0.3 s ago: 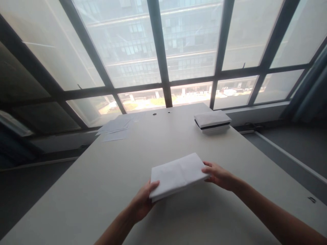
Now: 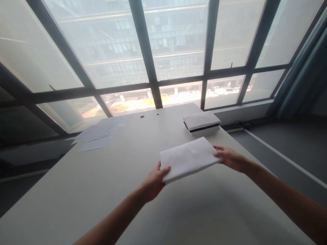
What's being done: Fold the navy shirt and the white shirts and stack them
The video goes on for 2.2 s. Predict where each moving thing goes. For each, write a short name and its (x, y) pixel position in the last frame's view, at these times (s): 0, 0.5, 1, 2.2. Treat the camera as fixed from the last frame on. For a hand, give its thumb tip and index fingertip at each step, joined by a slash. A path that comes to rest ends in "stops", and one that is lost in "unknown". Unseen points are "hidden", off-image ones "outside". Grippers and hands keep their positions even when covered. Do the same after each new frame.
folded white shirt: (189, 159) (202, 112) (201, 116) (201, 120)
left hand: (172, 166)/(171, 159) (191, 113)/(186, 113) (194, 116)/(191, 109) (160, 171)/(156, 161)
right hand: (214, 155)/(206, 149) (214, 110)/(216, 109) (208, 111)/(208, 107) (165, 165)/(166, 155)

